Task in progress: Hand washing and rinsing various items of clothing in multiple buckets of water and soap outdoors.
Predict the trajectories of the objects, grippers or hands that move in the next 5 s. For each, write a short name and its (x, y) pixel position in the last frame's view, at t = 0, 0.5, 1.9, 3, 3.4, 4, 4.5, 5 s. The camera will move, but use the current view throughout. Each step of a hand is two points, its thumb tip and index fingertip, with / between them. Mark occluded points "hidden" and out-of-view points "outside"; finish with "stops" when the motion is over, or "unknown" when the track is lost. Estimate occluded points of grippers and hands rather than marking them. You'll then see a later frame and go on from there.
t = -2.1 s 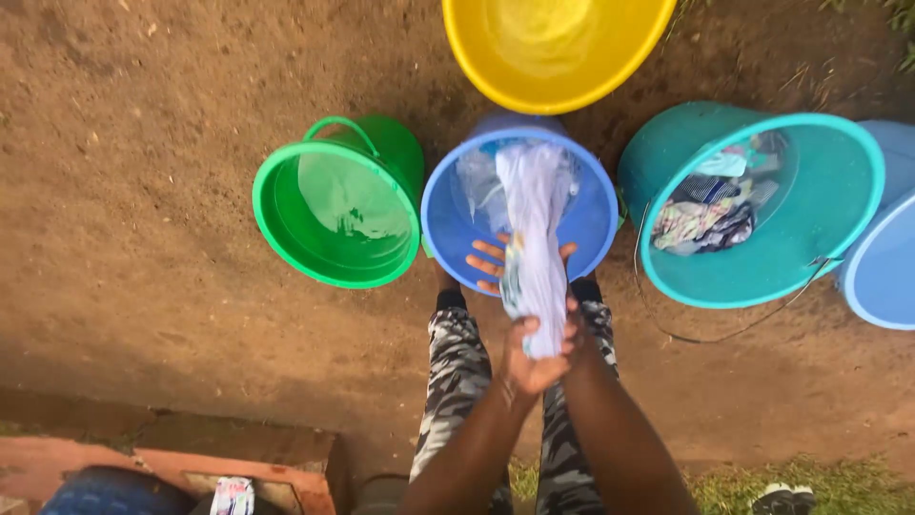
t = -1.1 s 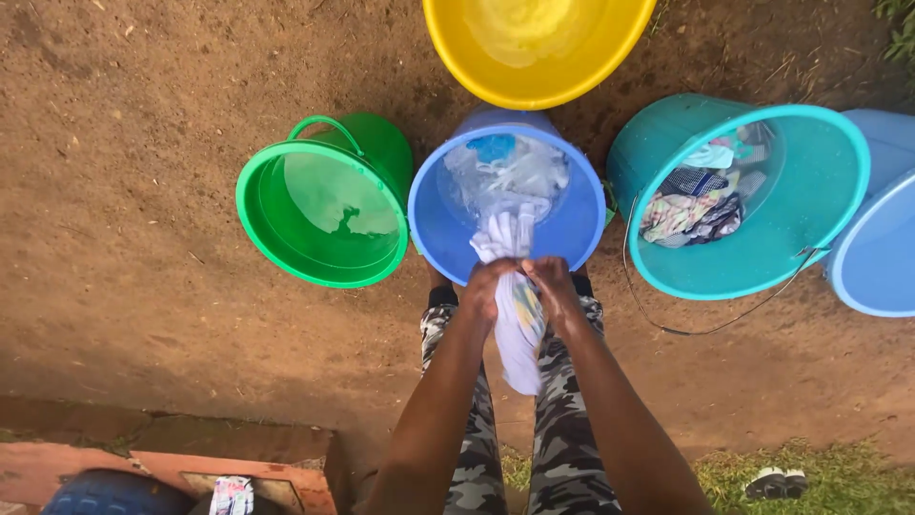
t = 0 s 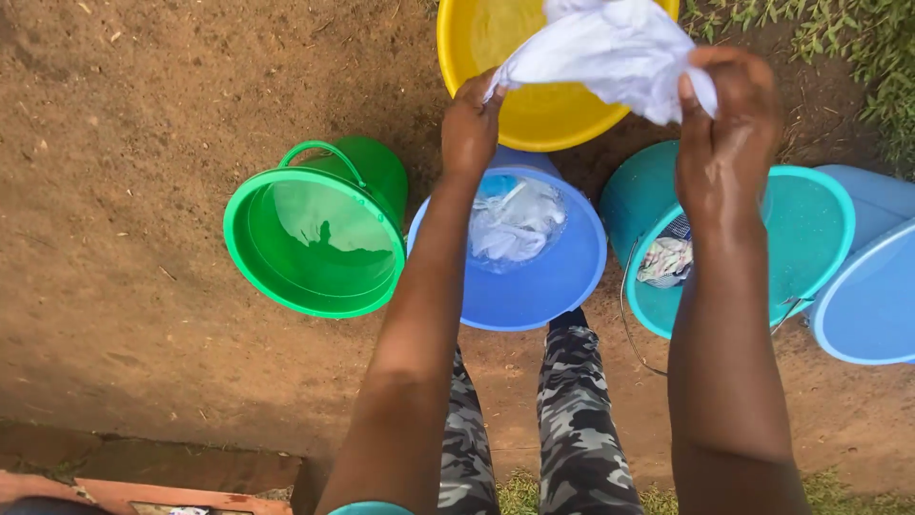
large white shirt with pastel print: (608, 54) outside (457, 26) stops
small white cloth: hidden hidden (479, 233) (479, 240) (514, 254) (506, 230) (515, 253) (510, 269)
left hand: (503, 86)/(499, 66) (505, 251)/(511, 246) (478, 256)/(495, 269) (463, 253)/(488, 247) (504, 269)/(509, 259) (497, 263)/(508, 263) (503, 260)/(532, 249) (553, 315)/(552, 289)
right hand: (697, 78)/(699, 68) (589, 49)/(581, 44) (482, 258)/(492, 237) (470, 263)/(473, 250) (518, 208)/(522, 205) (510, 274)/(522, 243) (538, 244)/(533, 215) (505, 281)/(507, 258)

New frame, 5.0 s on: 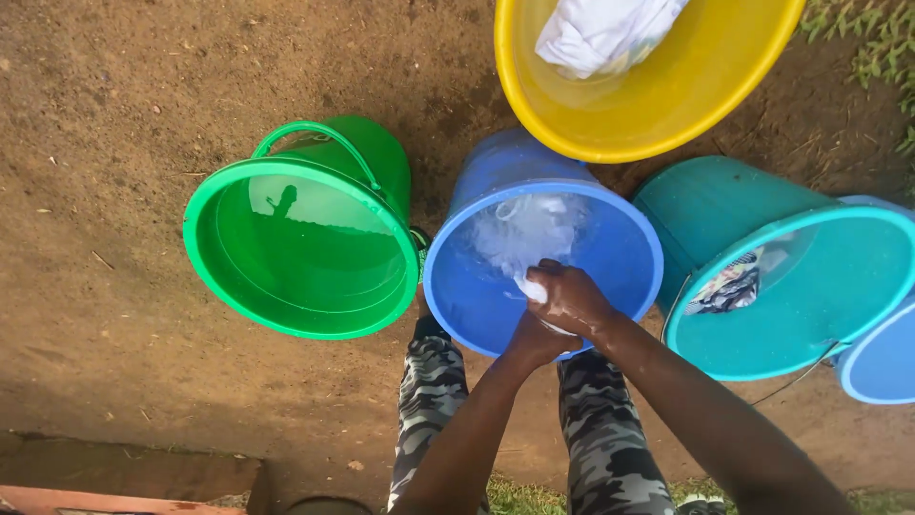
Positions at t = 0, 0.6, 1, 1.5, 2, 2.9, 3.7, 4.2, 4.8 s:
small white cloth: (540, 296) (557, 285) (554, 46) stops
small pale lavender garment: hidden hidden hidden (501, 238) (557, 295) (504, 309) (707, 173) (597, 24) (597, 24)
cream-white garment with straps: hidden hidden hidden hidden hidden hidden hidden (497, 237) (527, 246)
left hand: (580, 344)/(576, 313) (590, 328)/(580, 276) (498, 280)/(494, 273) (486, 284)/(484, 280) (542, 297)/(556, 298) (502, 288)/(511, 281) (494, 272)/(494, 262) (479, 274)/(475, 268) (551, 295)/(550, 278)
right hand: (526, 303)/(529, 278) (547, 281)/(545, 255) (648, 144)/(675, 124) (496, 262)/(496, 255) (562, 258)/(559, 253) (490, 311)/(505, 300) (682, 221)/(716, 185) (496, 231)/(495, 223) (526, 242)/(529, 228)

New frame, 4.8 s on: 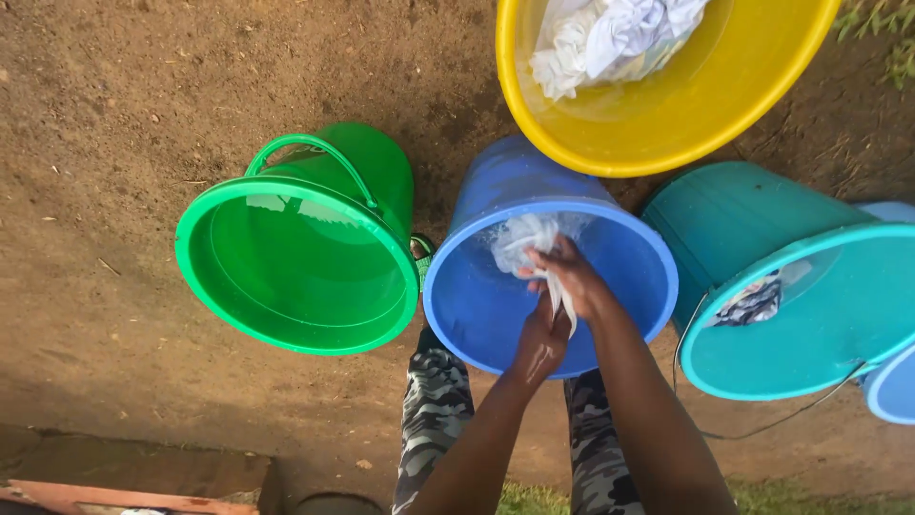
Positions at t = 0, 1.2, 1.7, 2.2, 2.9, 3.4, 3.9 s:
cream-white garment with straps: (538, 255) (523, 283) (631, 294) (671, 30) (615, 70) stops
small white garment with pink print: hidden (519, 250) (519, 250) (519, 250) (519, 250) (498, 251) (516, 285)
left hand: (562, 306)/(561, 288) (524, 289)/(527, 291) (567, 323)/(547, 288) (553, 305)/(542, 284) (519, 296)/(506, 278) (484, 295)/(480, 286) (467, 287)/(473, 274)
right hand: (537, 251)/(540, 235) (538, 280)/(527, 275) (659, 268)/(647, 284) (663, 88)/(717, 14) (554, 263)/(544, 255) (503, 268)/(507, 260) (576, 272)/(585, 278)

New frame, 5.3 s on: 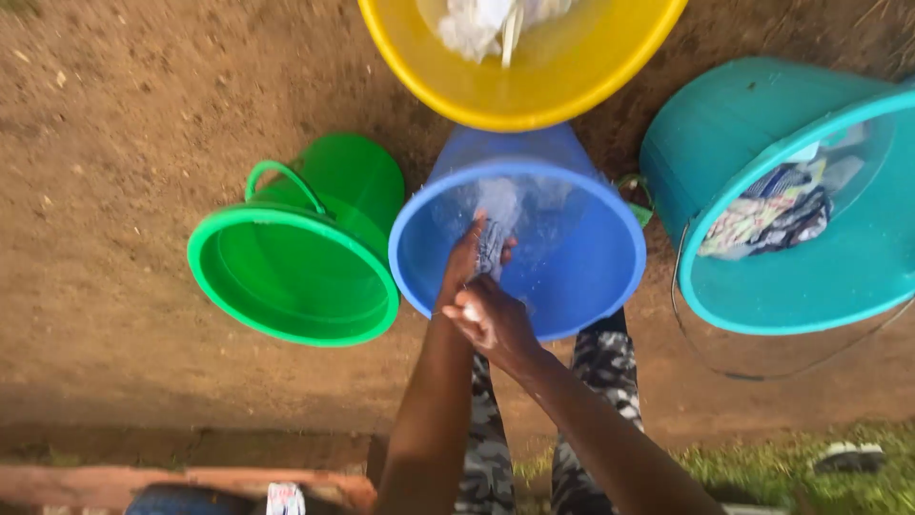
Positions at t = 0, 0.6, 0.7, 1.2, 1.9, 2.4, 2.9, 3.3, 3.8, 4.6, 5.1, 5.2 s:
small white garment with pink print: (489, 250) (504, 197) (505, 201) (513, 279) (509, 365) (506, 249) (462, 61) hidden hidden hidden hidden hidden
small white garment: hidden hidden hidden hidden hidden hidden (534, 206) (503, 289) (511, 308) (505, 294) stops
left hand: (481, 230)/(501, 242) (481, 193)/(478, 187) (482, 175)/(483, 169) (484, 274)/(503, 262) (494, 372)/(543, 340) (541, 276)/(524, 260) (513, 137)/(421, 66) (505, 265)/(499, 260) (501, 291)/(503, 281) (490, 292)/(493, 278) stops
right hand: (505, 258)/(504, 241) (521, 192)/(521, 185) (530, 184)/(534, 170) (538, 232)/(512, 221) (542, 366)/(477, 268) (500, 241)/(493, 240) (530, 203)/(546, 165) (505, 301)/(503, 294) (527, 236)/(529, 222) (546, 156)/(535, 149) (567, 164)/(551, 164) (570, 171)/(554, 171)

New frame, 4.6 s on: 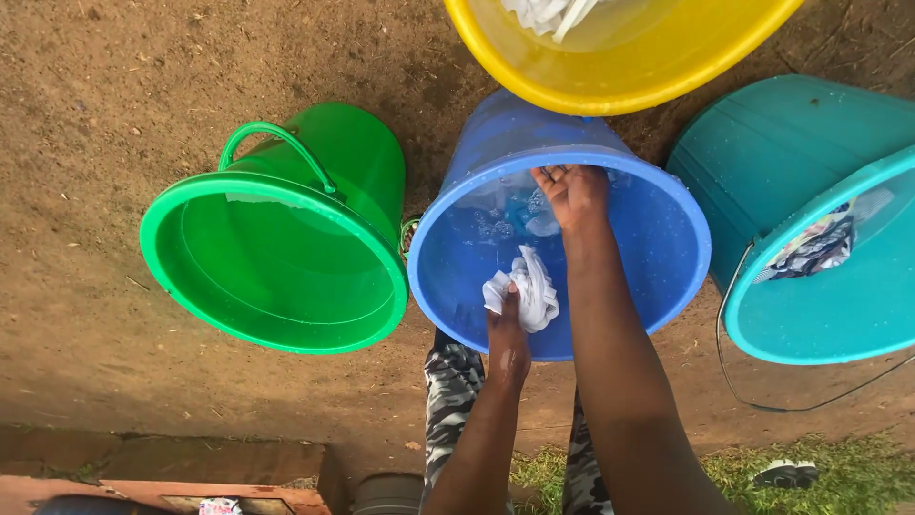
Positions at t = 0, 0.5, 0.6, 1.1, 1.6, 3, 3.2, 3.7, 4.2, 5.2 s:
small white garment: (525, 290) (525, 293) (525, 291) (522, 290) (525, 292) (513, 281) (509, 277) (537, 200) (519, 262) (511, 193)
left hand: (511, 287)/(510, 272) (511, 288)/(510, 271) (512, 287)/(510, 271) (509, 287)/(510, 272) (512, 283)/(511, 267) (501, 277)/(505, 264) (498, 281)/(501, 265) (579, 313)/(565, 275) (490, 276)/(517, 270) (468, 182)/(471, 171)
right hand: (581, 140)/(566, 132) (595, 152)/(575, 151) (595, 161)/(576, 159) (604, 172)/(586, 170) (589, 163)/(579, 169) (408, 49)/(382, 22) (507, 233)/(501, 214) (555, 228)/(574, 189) (526, 266)/(534, 237) (537, 162)/(542, 151)

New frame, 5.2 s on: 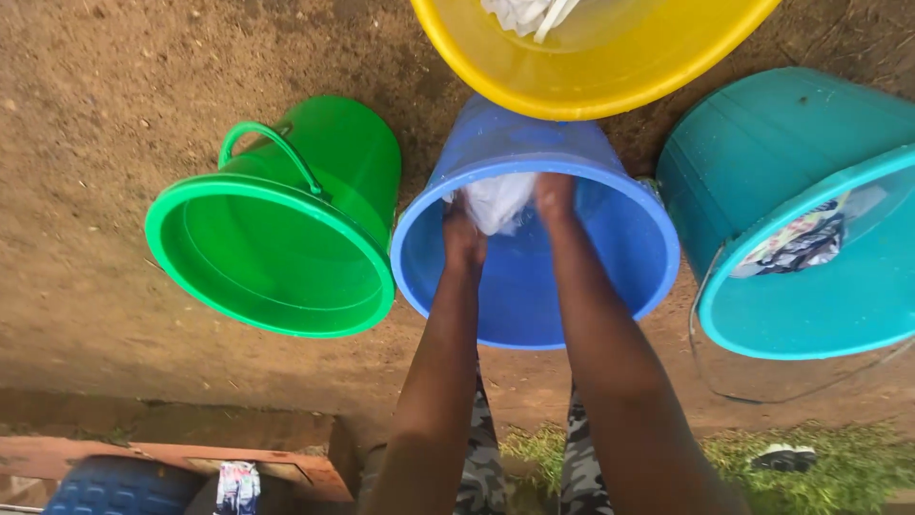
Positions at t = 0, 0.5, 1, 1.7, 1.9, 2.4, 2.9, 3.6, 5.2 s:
small white garment: (500, 200) (496, 217) (512, 237) (527, 278) (518, 298) (550, 247) hidden hidden hidden
white and turquoise garment: (555, 214) (555, 214) (555, 214) (555, 214) (555, 214) (555, 214) (506, 204) (482, 300) (496, 229)
left hand: (458, 190)/(462, 179) (452, 226)/(451, 219) (478, 211)/(480, 199) (508, 279)/(527, 269) (533, 312)/(529, 282) (563, 278)/(538, 237) (473, 238)/(472, 234) (460, 277)/(480, 270) (490, 248)/(444, 227)
right hand: (526, 170)/(531, 159) (565, 192)/(568, 180) (516, 240)/(517, 207) (557, 284)/(558, 231) (505, 280)/(508, 235) (549, 229)/(546, 205) (507, 212)/(517, 205) (461, 338)/(469, 310) (522, 204)/(565, 164)

